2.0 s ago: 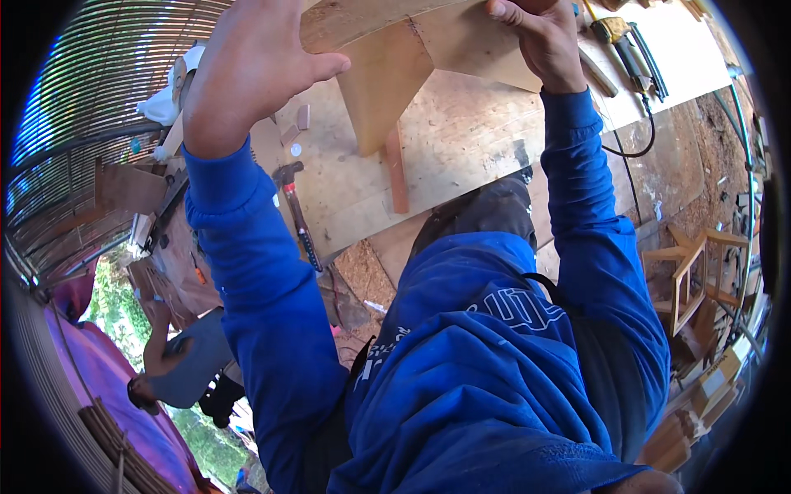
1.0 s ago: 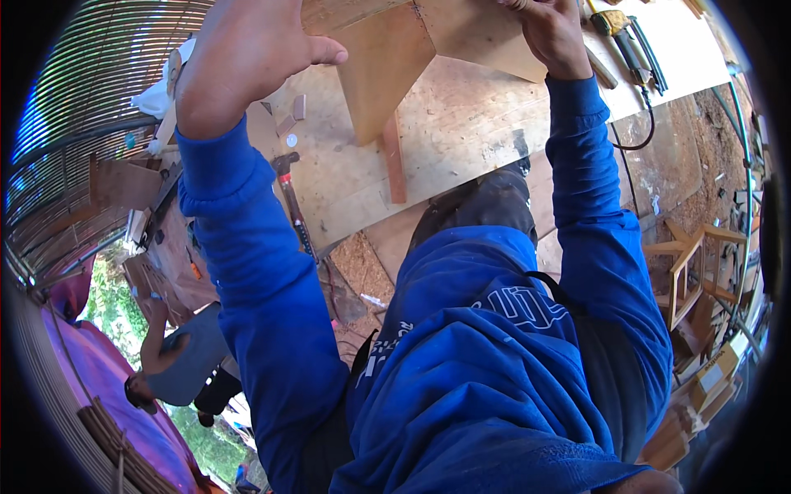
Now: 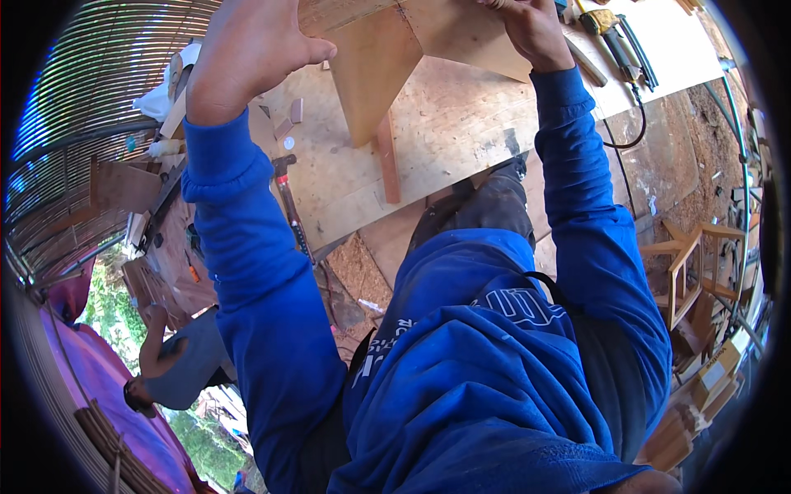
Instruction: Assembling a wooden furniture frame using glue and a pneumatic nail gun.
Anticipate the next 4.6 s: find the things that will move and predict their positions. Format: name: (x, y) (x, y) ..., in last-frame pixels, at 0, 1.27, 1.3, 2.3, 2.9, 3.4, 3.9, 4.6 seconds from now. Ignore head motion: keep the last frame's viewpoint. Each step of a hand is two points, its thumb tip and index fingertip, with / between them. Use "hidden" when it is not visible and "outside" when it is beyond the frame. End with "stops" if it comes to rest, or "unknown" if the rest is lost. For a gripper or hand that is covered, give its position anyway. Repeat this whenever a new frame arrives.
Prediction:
wooden furniture frame with curved rail and V-shaped legs: (398, 12) (401, 19) (400, 20) (406, 20) (400, 20) (397, 0) outside outside
right hand: outside outside outside outside (471, 13)/outside (461, 4)/outside (469, 10)/outside (557, 4)/outside

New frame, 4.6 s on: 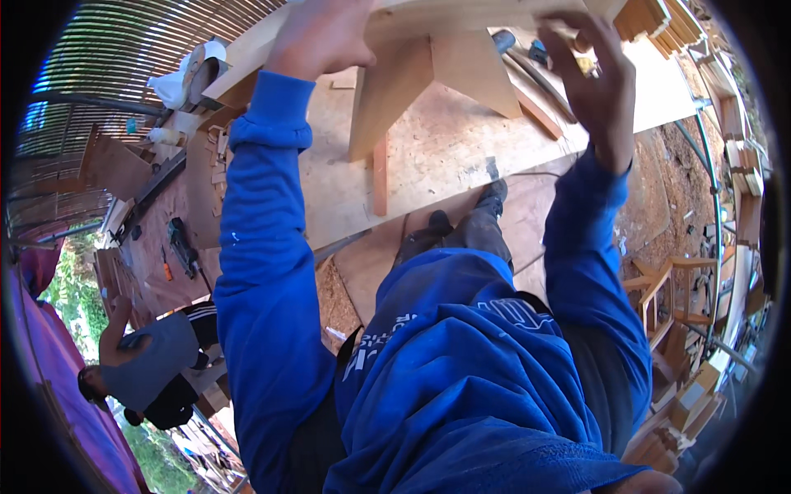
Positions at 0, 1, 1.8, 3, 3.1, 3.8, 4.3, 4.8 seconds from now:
wooden furniture frame with curved rail and V-shaped legs: (429, 27) (430, 36) (428, 23) (420, 32) (422, 32) (422, 38) (422, 34) (410, 37)
yellow pneumatic nail gun: hidden hidden (595, 89) (495, 105) (496, 106) (497, 104) (487, 109) (461, 113)
left hand: (368, 53)/outside outside outside outside stops
right hand: (537, 42)/(544, 20) outside (577, 93)/(590, 89) (466, 140)/(460, 114) (466, 138)/(460, 114) (462, 137)/(461, 110) (458, 144)/(453, 118) (437, 152)/(430, 121)

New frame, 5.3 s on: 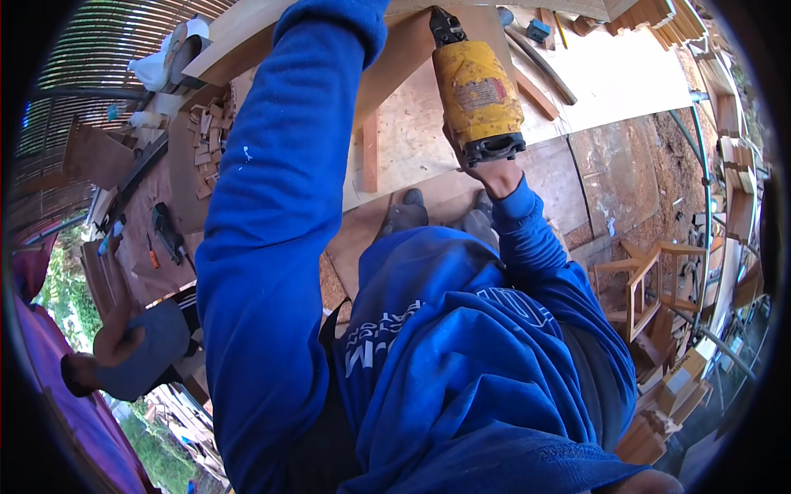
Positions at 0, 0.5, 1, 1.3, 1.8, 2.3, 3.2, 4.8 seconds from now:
wooden furniture frame with curved rail and V-shaped legs: (414, 12) (407, 19) (400, 26) (418, 6) outside outside outside (417, 13)
yellow pneumatic nail gun: (476, 91) (476, 84) (477, 89) (581, 119) (600, 71) (603, 77) stops
blue and black tape measure: (538, 31) (538, 31) (538, 31) (538, 31) (538, 31) (510, 24) (406, 15) (567, 47)
right hand: (440, 129)/(435, 95) (444, 122)/(437, 89) (449, 128)/(444, 102) (556, 139)/(565, 124) (592, 85)/(594, 75) (531, 41)/(535, 32) (426, 23)/(418, 0) (664, 23)/outside

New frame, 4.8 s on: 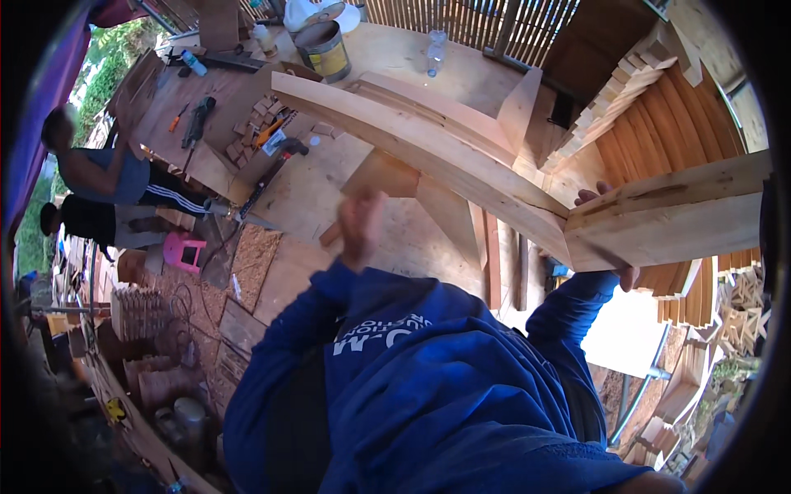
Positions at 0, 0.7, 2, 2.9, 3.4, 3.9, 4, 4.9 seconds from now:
wooden furniture frame with curved rail and V-shaped legs: (439, 161) (407, 95) (411, 110) (400, 130) (378, 136) (382, 139) (388, 139) (433, 139)
left hand: (378, 199)/(382, 205) (396, 57)/(419, 64) (325, 156)/(348, 118) (389, 93)/(399, 79) (340, 143)/(357, 104) (340, 141)/(358, 104) (347, 145)/(374, 101) (433, 99)/(435, 91)
right hand: (631, 304)/(617, 183) (510, 73)/(503, 37) (294, 103)/(323, 46) (438, 164)/(457, 120) (442, 179)/(463, 136) (442, 180)/(468, 146) (439, 180)/(467, 148) (551, 266)/(570, 258)

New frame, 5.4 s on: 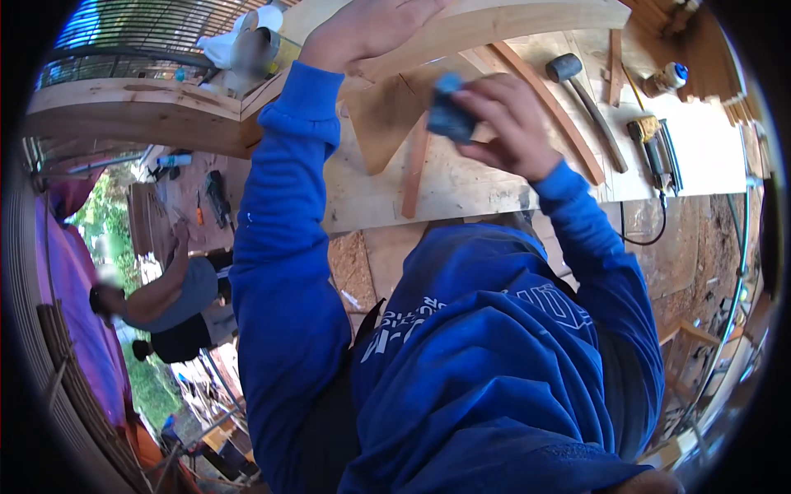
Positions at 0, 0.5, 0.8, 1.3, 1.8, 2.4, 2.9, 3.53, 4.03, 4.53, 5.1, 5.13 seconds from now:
wooden furniture frame with curved rail and V-shaped legs: (395, 59) (409, 51) (395, 48) (398, 34) (397, 3) (451, 7) (491, 65) (474, 81) (474, 62) (453, 35) (429, 64) (423, 64)
blue and black tape measure: (451, 109) (480, 67) (448, 79) (613, 123) (620, 130) stops
left hand: (421, 18)/(443, 1) outside (479, 4)/(488, 11) (381, 8)/(391, 5) outside outside (480, 51)/(468, 58) (467, 68)/(453, 78) (461, 43)/(444, 53) (424, 22)/(399, 8) (400, 37)/(398, 41) (397, 40)/(396, 40)
right hand: (467, 136)/(467, 90) (478, 77)/(482, 51) (453, 77)/(465, 49) (603, 124)/(625, 121) (491, 76)/(499, 51) (527, 93)/(530, 102) (552, 139)/(558, 159) (539, 139)/(540, 161) (547, 128)/(545, 144) (533, 116)/(531, 107) (552, 113)/(574, 74) (538, 59)/(553, 12)

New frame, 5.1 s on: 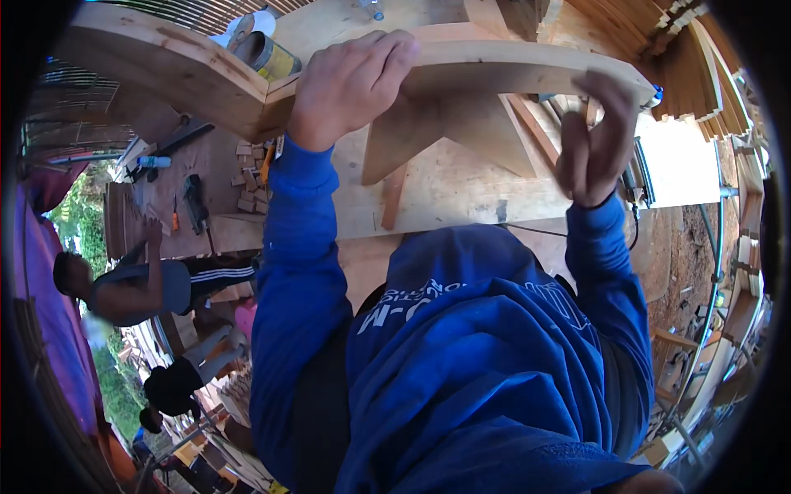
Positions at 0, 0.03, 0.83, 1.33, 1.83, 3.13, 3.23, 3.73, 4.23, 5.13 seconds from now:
wooden furniture frame with curved rail and V-shaped legs: (433, 74) (428, 74) (480, 103) (473, 92) (429, 85) (441, 92) (441, 90) (427, 90) (439, 91) (424, 100)
yellow pneumatic nail gun: (639, 177) (639, 177) (639, 177) (633, 169) (639, 189) (481, 191) (479, 188) (467, 183) (500, 183) (498, 180)
left hand: (410, 46)/(405, 50) (407, 48)/(403, 49) (473, 52)/(461, 47) (473, 55)/(456, 48) (465, 56)/(472, 43) (514, 54)/(479, 51) (514, 54)/(480, 50) (515, 52)/(481, 51) (511, 46)/(479, 48) (493, 50)/(486, 49)
right hand: (545, 126)/(568, 92) (538, 77)/(556, 36) (517, 45)/(536, 11) (621, 177)/(641, 164) (624, 199)/(629, 199) (443, 205)/(447, 186) (444, 205)/(448, 184) (429, 198)/(434, 175) (462, 194)/(475, 171) (463, 198)/(470, 176)

